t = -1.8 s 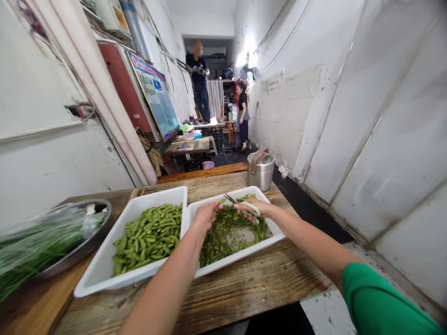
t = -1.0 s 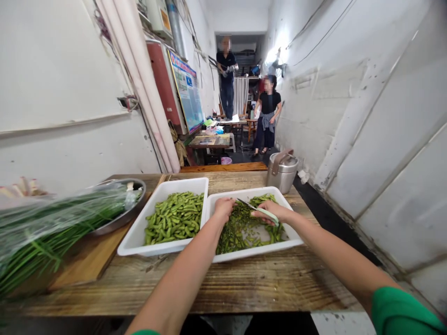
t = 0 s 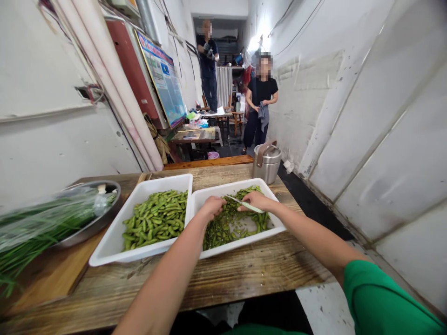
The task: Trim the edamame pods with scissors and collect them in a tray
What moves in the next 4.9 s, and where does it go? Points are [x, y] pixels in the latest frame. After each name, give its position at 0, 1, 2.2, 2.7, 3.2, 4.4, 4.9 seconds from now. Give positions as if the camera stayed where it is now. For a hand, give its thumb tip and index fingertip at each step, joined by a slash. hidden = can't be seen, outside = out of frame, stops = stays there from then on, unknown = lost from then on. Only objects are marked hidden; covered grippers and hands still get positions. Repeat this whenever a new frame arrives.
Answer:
scissors with pale green handles: [244, 204] [246, 191] [243, 200] [243, 199] [243, 198] [242, 206] [249, 190]
handful of green edamame pods: [224, 201] [234, 196] [226, 196] [228, 196] [222, 195] [220, 204] hidden
left hand: [229, 201]/[226, 203] [235, 205]/[231, 203] [231, 198]/[226, 202] [231, 199]/[226, 203] [226, 189]/[221, 191] [225, 202]/[220, 202] [192, 188]/[191, 187]
right hand: [239, 209]/[245, 208] [240, 196]/[244, 198] [237, 207]/[244, 209] [237, 207]/[247, 208] [238, 200]/[241, 209] [236, 213]/[246, 216] [241, 195]/[247, 198]

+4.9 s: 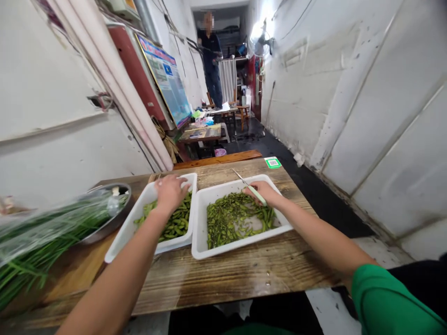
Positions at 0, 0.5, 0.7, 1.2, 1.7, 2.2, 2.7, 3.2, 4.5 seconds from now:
scissors with pale green handles: [250, 188] [249, 188] [245, 194] [244, 200] [243, 202] [243, 199] [243, 203] [248, 188] [254, 181]
handful of green edamame pods: hidden hidden [232, 196] [226, 197] [225, 195] [223, 193] [228, 199] [235, 193] hidden
left hand: [193, 188]/[192, 186] [240, 208]/[242, 208] [234, 200]/[233, 200] [228, 195]/[226, 197] unknown
right hand: [242, 193]/[248, 196] [242, 194]/[248, 195] [239, 201]/[246, 204] [235, 207]/[244, 207] [236, 208]/[246, 211] [237, 204]/[243, 203] [237, 210]/[245, 210] [243, 193]/[248, 192] [248, 185]/[251, 185]

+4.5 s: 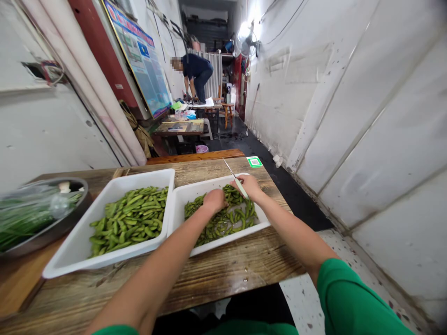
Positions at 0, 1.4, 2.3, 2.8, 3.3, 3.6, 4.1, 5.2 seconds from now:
scissors with pale green handles: [237, 181] [230, 204] [227, 206] [234, 199] stops
handful of green edamame pods: hidden [205, 198] [207, 200] [205, 198] [224, 204] [221, 198] [215, 197] [208, 197]
left hand: [227, 204]/[225, 203] [207, 197]/[206, 199] [208, 199]/[207, 199] [208, 193]/[207, 195] [225, 208]/[225, 208] [221, 199]/[220, 203] [219, 198]/[217, 199] [212, 194]/[209, 195]
right hand: [231, 184]/[233, 184] [221, 209]/[229, 215] [219, 211]/[227, 218] [225, 206]/[235, 208] stops

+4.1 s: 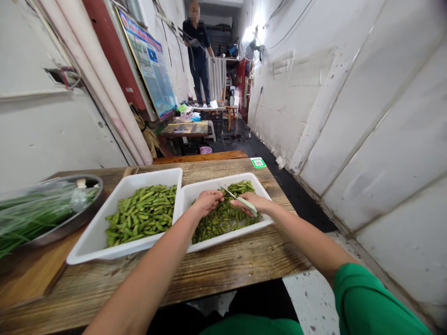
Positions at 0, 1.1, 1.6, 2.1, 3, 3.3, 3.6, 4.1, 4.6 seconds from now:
handful of green edamame pods: [222, 195] [215, 194] [217, 193] [174, 184] hidden hidden hidden hidden hidden
left hand: [226, 195]/[224, 196] [219, 191]/[216, 192] [219, 191]/[219, 192] [183, 184]/[180, 186] [222, 198]/[221, 198] [224, 196]/[220, 197] [224, 197]/[221, 198] [222, 198]/[220, 194] [220, 192]/[217, 190]
right hand: [230, 204]/[242, 207] [230, 204]/[241, 207] [227, 202]/[232, 209] [231, 201]/[241, 204] [231, 202]/[240, 205] [230, 204]/[240, 206] [229, 207]/[242, 210] [230, 206]/[243, 208] [230, 206]/[236, 207]

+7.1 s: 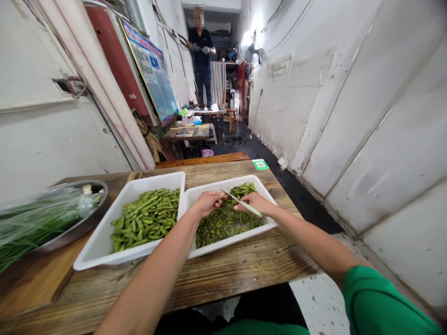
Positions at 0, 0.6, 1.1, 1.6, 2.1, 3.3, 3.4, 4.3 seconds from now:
scissors with pale green handles: [241, 202] [245, 194] [246, 191] [244, 196] [242, 200] [246, 195] [249, 191] [245, 200]
handful of green edamame pods: [223, 197] [234, 197] [237, 196] [223, 191] [226, 196] [220, 198] [222, 200] [225, 197]
left hand: [227, 195]/[227, 199] [232, 202]/[238, 199] [243, 202]/[242, 203] [228, 190]/[227, 189] [230, 194]/[228, 197] [221, 195]/[221, 194] [225, 197]/[225, 196] [231, 194]/[228, 198]
right hand: [236, 210]/[242, 212] [239, 197]/[243, 198] [240, 196]/[243, 196] [236, 198]/[243, 204] [235, 207]/[248, 209] [237, 198]/[247, 203] [239, 192]/[247, 198] [236, 204]/[245, 207]

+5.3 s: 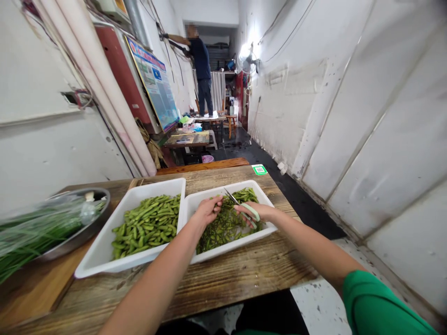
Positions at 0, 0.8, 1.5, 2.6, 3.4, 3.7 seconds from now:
scissors with pale green handles: [242, 204] [247, 198] [251, 191] [243, 210] [240, 204] [242, 203]
handful of green edamame pods: [220, 201] [162, 191] hidden hidden hidden hidden
left hand: [224, 197]/[222, 198] [173, 193]/[171, 190] unknown
right hand: [234, 208]/[238, 214] [238, 200]/[246, 206] [241, 192]/[247, 198] [234, 218]/[246, 219] [234, 207]/[238, 214] [234, 204]/[239, 212]

